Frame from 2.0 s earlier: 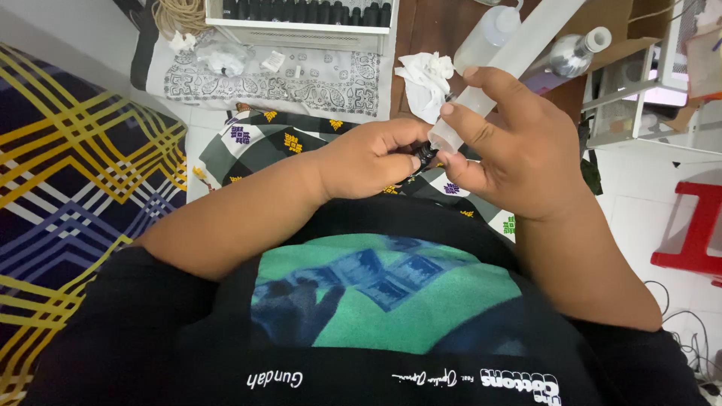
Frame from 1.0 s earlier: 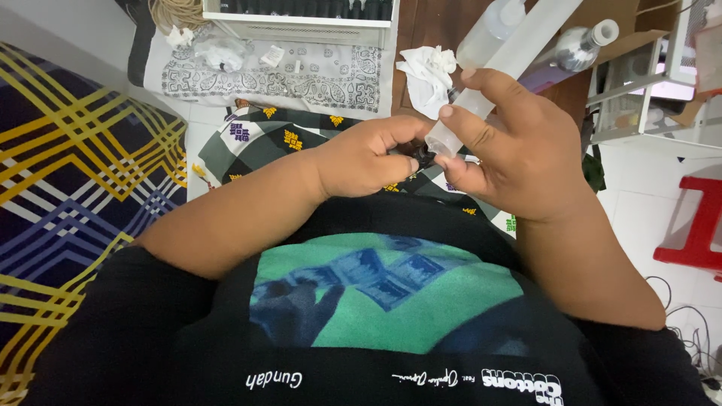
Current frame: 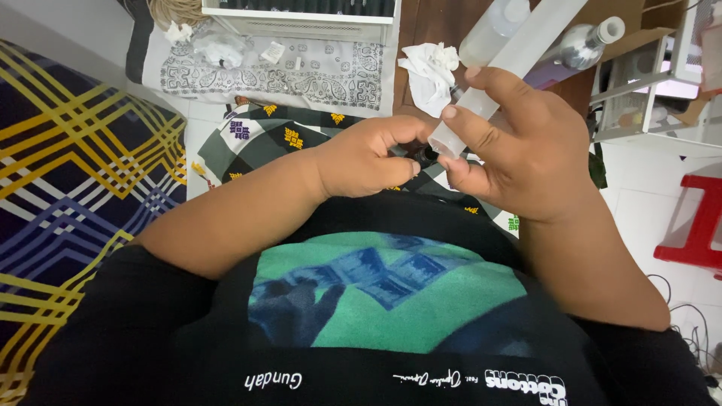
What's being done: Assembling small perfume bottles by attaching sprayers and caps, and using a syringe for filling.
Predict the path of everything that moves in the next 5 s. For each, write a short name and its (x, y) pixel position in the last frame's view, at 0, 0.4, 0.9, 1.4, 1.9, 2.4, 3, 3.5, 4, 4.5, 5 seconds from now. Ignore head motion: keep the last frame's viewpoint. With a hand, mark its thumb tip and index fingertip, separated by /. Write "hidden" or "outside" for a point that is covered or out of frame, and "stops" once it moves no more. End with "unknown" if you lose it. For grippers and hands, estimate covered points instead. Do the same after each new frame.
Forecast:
translucent graduated cylinder: (511, 59) (511, 58) (509, 58) (512, 52) (507, 66) (537, 58) (536, 58) (531, 45) outside stops
small black perfume bottle: (420, 152) (419, 151) (418, 151) (420, 151) (389, 106) (369, 88) (350, 84) (346, 72) (338, 65) (317, 67) (310, 72)
left hand: (415, 166)/(433, 159) (416, 166)/(431, 159) (415, 164)/(430, 157) (415, 164)/(431, 154) (387, 120)/(403, 97) (372, 102)/(372, 79) (357, 96)/(352, 77) (354, 83)/(349, 67) (349, 78)/(332, 50) (330, 80)/(315, 59) (325, 82)/(318, 66)
right hand: (444, 160)/(448, 112) (445, 156)/(449, 113) (442, 156)/(447, 111) (446, 151)/(456, 100) (517, 61)/(544, 26) (560, 48)/(589, 23) (561, 49)/(601, 19) (587, 29)/outside (467, 23)/outside outside outside

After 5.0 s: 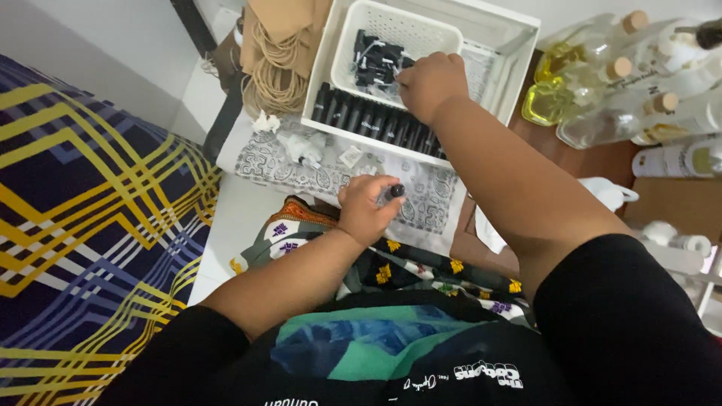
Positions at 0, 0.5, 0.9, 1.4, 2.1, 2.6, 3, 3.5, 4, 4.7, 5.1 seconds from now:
small black perfume bottle: (393, 193) (396, 195) (420, 198) (475, 224) (500, 227) (490, 223) (504, 229) stops
thin white dip tube: hidden hidden (516, 144) (572, 279) (602, 286) (599, 284) (595, 296) (589, 289) (570, 298) (573, 294) (575, 291)
black sprayer head: hidden hidden hidden hidden hidden hidden hidden hidden hidden (438, 89) (558, 260)
left hand: (402, 201)/(397, 182) (407, 202)/(404, 188) (422, 207)/(419, 192) (471, 229)/(469, 212) (493, 230)/(493, 214) (483, 229)/(484, 209) (471, 217)/(478, 201) (410, 114)/(402, 110) (382, 83)/(403, 65) (437, 85)/(449, 78) (542, 264)/(565, 249)
right hand: (404, 82)/(406, 91) (416, 81)/(408, 98) (519, 143)/(518, 142) (582, 291)/(584, 293) (606, 302)/(606, 300) (605, 301)/(602, 300) (618, 303)/(607, 312) (604, 299)/(602, 304) (588, 297)/(589, 298) (593, 285)/(585, 286) (578, 297)/(578, 294)

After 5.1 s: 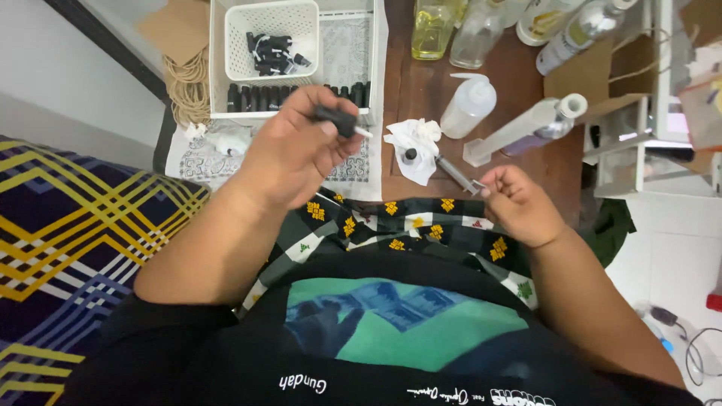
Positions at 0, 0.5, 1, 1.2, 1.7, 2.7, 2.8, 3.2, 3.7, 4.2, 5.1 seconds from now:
thin white dip tube: (479, 185) (433, 237) (437, 255) (436, 255) (437, 248) (436, 248) (435, 248) (437, 255) (436, 253) (435, 253) (436, 181)
black sprayer head: (337, 121) (391, 217) (395, 237) (395, 237) (393, 235) (399, 237) (399, 237) (397, 242) (399, 232) (400, 240) (451, 184)
left hand: (332, 130)/(331, 107) (391, 222)/(400, 203) (396, 243)/(403, 225) (396, 243)/(403, 227) (396, 242)/(404, 226) (403, 244)/(411, 223) (406, 246)/(412, 227) (405, 252)/(410, 232) (402, 233)/(411, 219) (406, 248)/(413, 229) (442, 230)/(433, 146)
right hand: (483, 189)/(484, 187) (438, 243)/(443, 237) (445, 259)/(448, 259) (444, 260)/(447, 257) (445, 254)/(446, 247) (443, 249)/(444, 247) (442, 252)/(442, 248) (441, 257)/(446, 256) (441, 254)/(448, 256) (438, 252)/(446, 254) (433, 208)/(426, 185)

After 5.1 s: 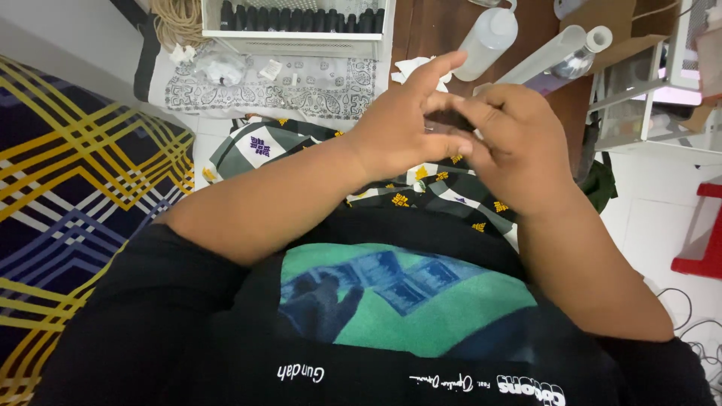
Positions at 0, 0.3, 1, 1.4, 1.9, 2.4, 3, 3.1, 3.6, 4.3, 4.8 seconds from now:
thin white dip tube: (456, 106) (456, 87) (445, 92) hidden hidden hidden hidden hidden hidden hidden hidden
black sprayer head: (473, 107) (486, 95) (463, 97) (451, 95) (438, 93) (434, 90) (433, 101) stops
left hand: (465, 149)/(463, 56) (411, 129)/(402, 90) (410, 110)/(414, 92) (412, 109)/(417, 93) (415, 110)/(420, 94) (415, 108)/(420, 96) (417, 112)/(423, 95) (415, 112)/(424, 95) (414, 112)/(421, 99) (415, 115)/(424, 97) (413, 119)/(423, 97)
right hand: (456, 128)/(453, 98) (476, 106)/(486, 80) (456, 104)/(459, 85) (445, 102)/(445, 85) (435, 103)/(433, 82) (430, 98)/(428, 81) (426, 109)/(429, 97) (426, 111)/(436, 101) (421, 106)/(427, 98) (419, 102)/(439, 110) (421, 106)/(439, 102)

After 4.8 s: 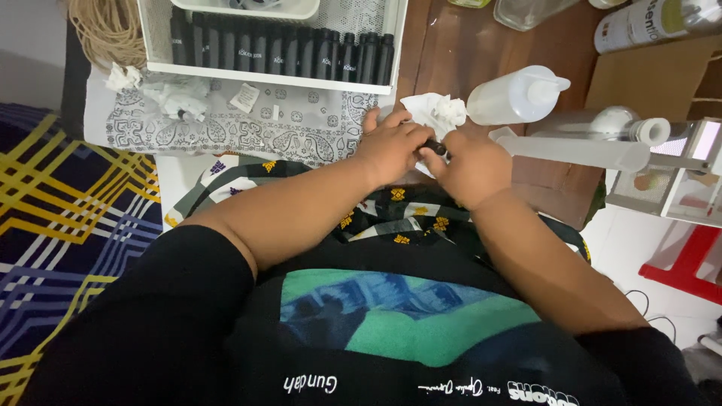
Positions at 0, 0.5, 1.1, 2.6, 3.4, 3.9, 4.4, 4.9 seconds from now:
small black perfume bottle: (429, 144) (423, 147) (422, 147) (421, 150) (457, 166) (511, 204) (510, 219) (515, 216)
black sprayer head: (439, 148) (434, 147) (433, 148) (431, 150) (490, 149) (555, 188) (535, 204) (544, 204)
left hand: (417, 155)/(429, 130) (414, 163)/(431, 135) (414, 156)/(426, 133) (412, 157)/(426, 139) (447, 186)/(447, 159) (383, 156)/(386, 139) (293, 132)/(315, 133) (323, 137)/(333, 145)
right hand: (429, 153)/(449, 146) (428, 161)/(434, 136) (429, 160)/(442, 147) (425, 164)/(443, 146) (471, 168)/(468, 143) (551, 179)/(540, 184) (551, 189)/(526, 201) (561, 192)/(534, 201)

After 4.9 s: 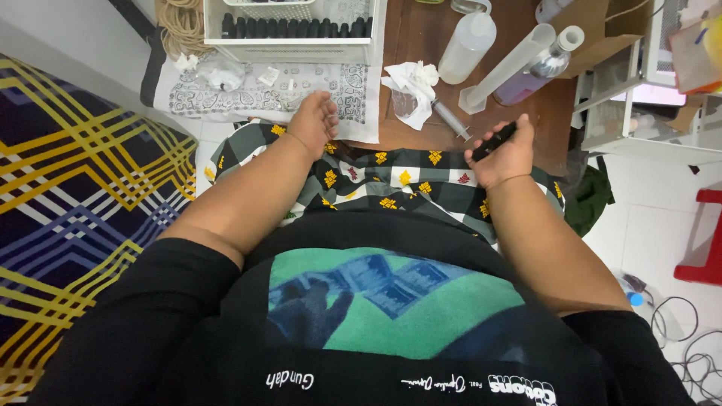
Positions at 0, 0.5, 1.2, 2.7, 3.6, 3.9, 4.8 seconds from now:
small black perfume bottle: (486, 148) (488, 148) (482, 145) (471, 129) (471, 128) (474, 123) (382, 116)
black sprayer head: (508, 131) (510, 130) (491, 127) (465, 120) (464, 119) (469, 113) (387, 91)
crumpled white tissue: (412, 89) (412, 89) (412, 89) (411, 124) (369, 86) (354, 93) (372, 101)
left hand: (323, 92)/(331, 102) (338, 97)/(339, 101) (338, 99)/(340, 100) (396, 121)/(398, 112) (367, 94)/(366, 78) (345, 83)/(348, 91) (376, 116)/(379, 97)
right hand: (519, 116)/(499, 130) (520, 116)/(501, 130) (504, 110)/(484, 125) (457, 129)/(458, 130) (460, 130)/(468, 128) (464, 124)/(474, 119) (373, 105)/(378, 97)

